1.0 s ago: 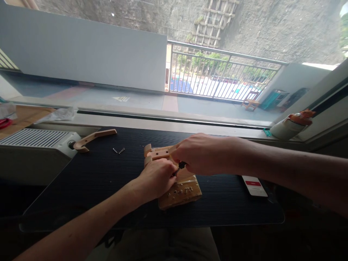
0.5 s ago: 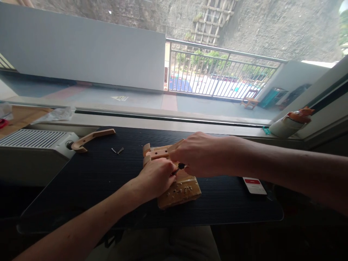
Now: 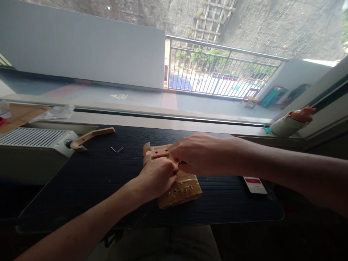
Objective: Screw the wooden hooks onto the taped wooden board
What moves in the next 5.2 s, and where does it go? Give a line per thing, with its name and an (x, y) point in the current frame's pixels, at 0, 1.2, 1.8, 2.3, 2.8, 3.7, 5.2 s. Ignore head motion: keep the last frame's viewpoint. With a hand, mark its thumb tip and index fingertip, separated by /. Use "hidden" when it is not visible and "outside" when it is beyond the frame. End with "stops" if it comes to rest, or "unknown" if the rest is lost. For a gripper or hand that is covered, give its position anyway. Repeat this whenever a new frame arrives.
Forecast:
black-handled screwdriver: (179, 165) (185, 162) (183, 164) (180, 163) (183, 166) (189, 161) (196, 166)
curved wooden hook: hidden (186, 174) (185, 173) hidden hidden (168, 177) (168, 179)
left hand: (177, 173)/(174, 178) (178, 174)/(173, 180) (177, 174)/(173, 179) (177, 173)/(174, 179) (177, 173)/(175, 177) (154, 187)/(152, 172) (158, 186)/(157, 166)
right hand: (186, 167)/(186, 169) (189, 166)/(189, 167) (190, 164)/(194, 168) (190, 165)/(189, 170) (191, 167)/(189, 172) (193, 163)/(197, 167) (199, 170)/(193, 169)

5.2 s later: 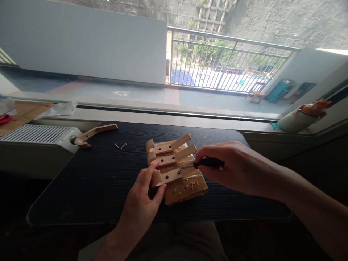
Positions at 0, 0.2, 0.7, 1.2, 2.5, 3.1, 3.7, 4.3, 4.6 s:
black-handled screwdriver: (202, 163) (197, 163) (196, 162) (190, 160) (187, 161) (187, 160) (185, 158) (187, 153) (190, 155)
curved wooden hook: (172, 175) (171, 175) (172, 175) (174, 175) (185, 172) stops
left hand: (162, 183)/(161, 162) (160, 182)/(160, 162) (160, 182)/(160, 162) (170, 176)/(172, 166) (179, 173)/(177, 177) (178, 172)/(176, 179) (179, 171)/(179, 174) (178, 172)/(180, 176) (178, 173)/(178, 177)
right hand: (205, 168)/(198, 166) (200, 167)/(197, 168) (198, 167)/(197, 168) (196, 160)/(201, 166) (192, 165)/(190, 167) (194, 165)/(193, 165) (192, 161)/(195, 166) (192, 159)/(196, 163) (197, 161)/(189, 159)

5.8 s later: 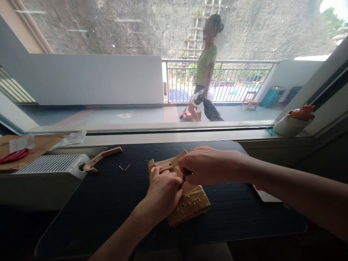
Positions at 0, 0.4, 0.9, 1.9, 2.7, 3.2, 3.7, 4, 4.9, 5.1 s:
curved wooden hook: (185, 187) (186, 187) (186, 187) (186, 187) (178, 192) (174, 194) stops
left hand: (182, 188)/(183, 192) (182, 187)/(182, 192) (182, 187)/(182, 193) (182, 187)/(181, 194) (179, 190)/(182, 182) (161, 205)/(161, 188) (162, 200)/(165, 183) (162, 201)/(165, 184) (163, 200)/(164, 181) (163, 200)/(164, 181)
right hand: (191, 177)/(191, 178) (195, 177)/(191, 180) (193, 178)/(186, 178) (190, 174)/(192, 178) (193, 176)/(188, 178) (190, 174)/(190, 179) (191, 176)/(185, 177) (187, 175)/(187, 178) (192, 178)/(197, 182) (191, 181)/(197, 186)

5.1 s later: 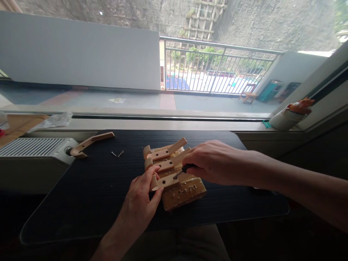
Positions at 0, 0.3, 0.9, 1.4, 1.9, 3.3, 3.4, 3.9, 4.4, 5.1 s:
black-handled screwdriver: (186, 167) (196, 164) (185, 180) (209, 177) (197, 165) (185, 159) (185, 159) (185, 159) (181, 165) (183, 162)
curved wooden hook: (170, 180) (171, 179) (172, 178) (173, 179) (179, 177) (183, 175) (183, 175) (183, 176) (173, 179) (174, 178)
left hand: (159, 186)/(160, 168) (159, 185)/(162, 166) (162, 184)/(162, 166) (160, 186)/(157, 165) (174, 188)/(184, 182) (180, 191)/(182, 188) (180, 191)/(182, 188) (174, 190)/(183, 184) (157, 188)/(170, 176) (165, 199)/(174, 180)
right hand: (191, 168)/(197, 174) (198, 167)/(193, 168) (199, 197)/(185, 183) (210, 184)/(205, 178) (196, 167)/(195, 169) (194, 161)/(182, 159) (195, 159)/(187, 161) (194, 161)/(191, 161) (191, 159)/(193, 164) (192, 163)/(191, 165)

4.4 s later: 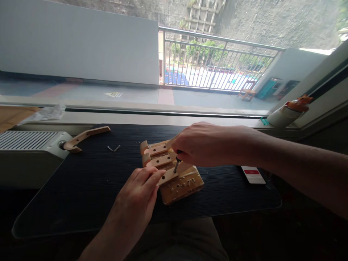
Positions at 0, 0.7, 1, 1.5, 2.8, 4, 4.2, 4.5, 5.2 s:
black-handled screwdriver: (178, 159) (181, 157) (179, 156) (179, 154) (174, 151) (174, 149) stops
curved wooden hook: (170, 174) (171, 173) (169, 172) (170, 170) (170, 165) stops
taped wooden board with hooks: (178, 178) (178, 178) (178, 178) (180, 175) (177, 170) stops
left hand: (154, 183)/(167, 171) (161, 194)/(171, 175) (178, 208)/(181, 184) (166, 195)/(179, 179) (180, 191)/(176, 166) (177, 190)/(176, 166) stops
right hand: (188, 154)/(191, 159) (190, 158)/(189, 160) (191, 154)/(189, 157) (187, 152)/(190, 157) (186, 149)/(182, 154) (181, 146)/(182, 153) (179, 147)/(182, 151) (181, 146)/(177, 150) (183, 145)/(181, 151)

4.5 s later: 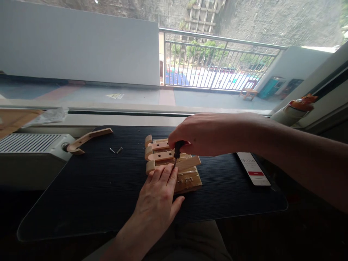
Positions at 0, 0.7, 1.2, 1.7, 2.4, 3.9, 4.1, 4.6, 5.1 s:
right hand: (185, 149)/(180, 152) (187, 148)/(184, 154) (188, 148)/(187, 152) (184, 148)/(188, 154) (184, 147)/(187, 151) (185, 147)/(187, 153) (183, 148)/(186, 154) (186, 151)/(183, 156) (184, 150)/(178, 152)

